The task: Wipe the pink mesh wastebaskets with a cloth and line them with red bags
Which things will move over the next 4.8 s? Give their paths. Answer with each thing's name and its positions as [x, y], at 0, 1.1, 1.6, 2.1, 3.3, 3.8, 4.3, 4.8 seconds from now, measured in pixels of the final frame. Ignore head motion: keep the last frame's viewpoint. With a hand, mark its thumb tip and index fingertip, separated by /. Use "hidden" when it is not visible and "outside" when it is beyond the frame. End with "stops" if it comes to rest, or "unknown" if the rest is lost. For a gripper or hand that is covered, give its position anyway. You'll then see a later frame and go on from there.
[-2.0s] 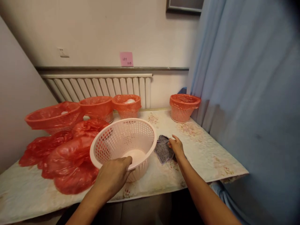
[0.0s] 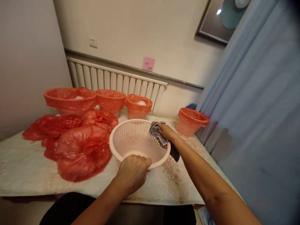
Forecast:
pink mesh wastebasket: [140, 145] [139, 147] [139, 148] [140, 146] [146, 144] [145, 141] [145, 142] [146, 149]
gray cloth with purple trim: [163, 138] [164, 150] [167, 168] [163, 142] hidden [168, 141] [165, 136] [172, 165]
left hand: [145, 167]/[146, 168] [148, 166]/[147, 166] [149, 167]/[147, 167] [150, 166]/[147, 165] [146, 159]/[147, 162] [144, 158]/[144, 161] [143, 157]/[143, 161] [136, 151]/[136, 156]
right hand: [158, 131]/[155, 127] [168, 136]/[165, 130] [171, 151]/[171, 144] [161, 133]/[159, 128] unknown

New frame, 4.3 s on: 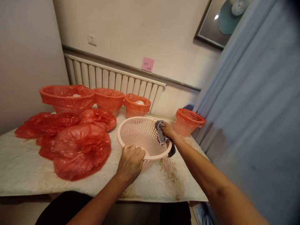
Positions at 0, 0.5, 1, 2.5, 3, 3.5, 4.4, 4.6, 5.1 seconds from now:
pink mesh wastebasket: [144, 141] [144, 147] [145, 147] [149, 148] [151, 147] [152, 145] [156, 151] [157, 150] [156, 148]
gray cloth with purple trim: [164, 135] [168, 155] [169, 154] hidden [177, 159] [172, 144] [183, 162] [180, 152] [161, 132]
left hand: [142, 156]/[142, 159] [135, 149]/[135, 155] [141, 158]/[142, 162] [148, 168]/[150, 167] [150, 161]/[152, 167] [150, 161]/[150, 167] [154, 167]/[156, 174] stops
right hand: [162, 127]/[159, 124] [173, 147]/[170, 139] [170, 143]/[166, 140] unknown

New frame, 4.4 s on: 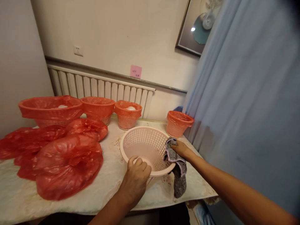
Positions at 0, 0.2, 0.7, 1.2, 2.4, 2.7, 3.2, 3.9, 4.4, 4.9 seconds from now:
gray cloth with purple trim: [175, 162] [173, 153] [153, 135] [123, 142] [152, 162] [163, 169] [163, 172] [160, 172] [158, 174] [171, 163]
left hand: [146, 170]/[148, 177] [146, 170]/[147, 177] [146, 172]/[147, 177] [151, 183]/[145, 177] [151, 178]/[146, 175] [151, 172]/[149, 174] [148, 170]/[148, 175] [146, 172]/[146, 174] [147, 171]/[146, 177] [147, 168]/[146, 174]
right hand: [171, 144]/[170, 144] [167, 140]/[166, 139] [150, 131]/[148, 130] [119, 150]/[114, 150] unknown

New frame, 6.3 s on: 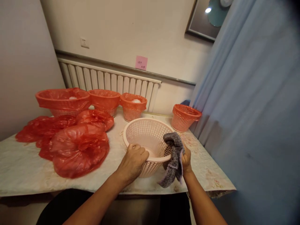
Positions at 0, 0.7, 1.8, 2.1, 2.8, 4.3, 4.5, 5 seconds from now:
pink mesh wastebasket: [148, 145] [150, 144] [149, 146] [148, 147] [149, 143] [141, 144] [142, 143] [141, 147]
gray cloth with purple trim: [173, 157] [157, 164] [175, 151] [174, 152] [155, 164] [144, 169] [147, 166] [162, 160]
left hand: [146, 156]/[145, 161] [147, 161]/[147, 165] [147, 157]/[146, 161] [146, 157]/[145, 161] [144, 158]/[143, 164] [136, 162]/[135, 169] [137, 159]/[136, 165] [135, 158]/[132, 161]
right hand: [178, 149]/[173, 144] [161, 160]/[160, 161] [180, 140]/[177, 138] [180, 141]/[177, 141] [158, 158]/[157, 163] [141, 163]/[143, 169] [148, 161]/[149, 165] [168, 151]/[164, 148]

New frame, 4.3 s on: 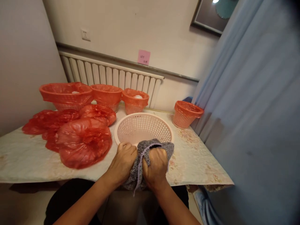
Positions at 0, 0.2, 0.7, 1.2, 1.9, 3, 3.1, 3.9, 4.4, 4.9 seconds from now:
pink mesh wastebasket: [143, 137] [145, 137] [144, 141] [146, 138] [145, 141] [145, 141] [145, 141] [149, 145] stops
gray cloth with purple trim: [147, 161] [150, 158] [164, 154] [152, 159] [168, 152] [172, 150] [172, 149] [168, 155] [164, 154] [154, 149]
left hand: [138, 154]/[138, 161] [140, 152]/[139, 157] [138, 151]/[135, 154] [143, 154]/[142, 159] [143, 152]/[142, 154] [144, 158]/[142, 163] [145, 157]/[142, 162] [138, 150]/[138, 156] [140, 159]/[144, 157] [142, 166]/[148, 163]
right hand: [144, 156]/[146, 161] [150, 154]/[151, 158] [169, 145]/[166, 142] [150, 155]/[151, 160] [173, 143]/[170, 136] [177, 140]/[174, 136] [178, 139]/[175, 135] [168, 147]/[166, 147] [157, 153]/[154, 155] [145, 150]/[142, 153]

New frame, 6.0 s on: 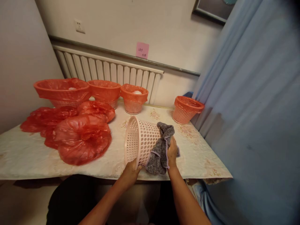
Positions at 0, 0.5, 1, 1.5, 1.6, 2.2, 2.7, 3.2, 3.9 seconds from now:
gray cloth with purple trim: hidden [147, 150] [149, 151] [172, 147] [173, 148] [148, 152] [150, 148] [171, 147] [146, 154]
left hand: [142, 166]/[147, 160] [140, 165]/[144, 166] [142, 164]/[146, 157] [141, 167]/[146, 160] [141, 167]/[146, 160] [142, 167]/[146, 161] [140, 169]/[145, 162] [139, 174]/[146, 165] [139, 175]/[144, 175]

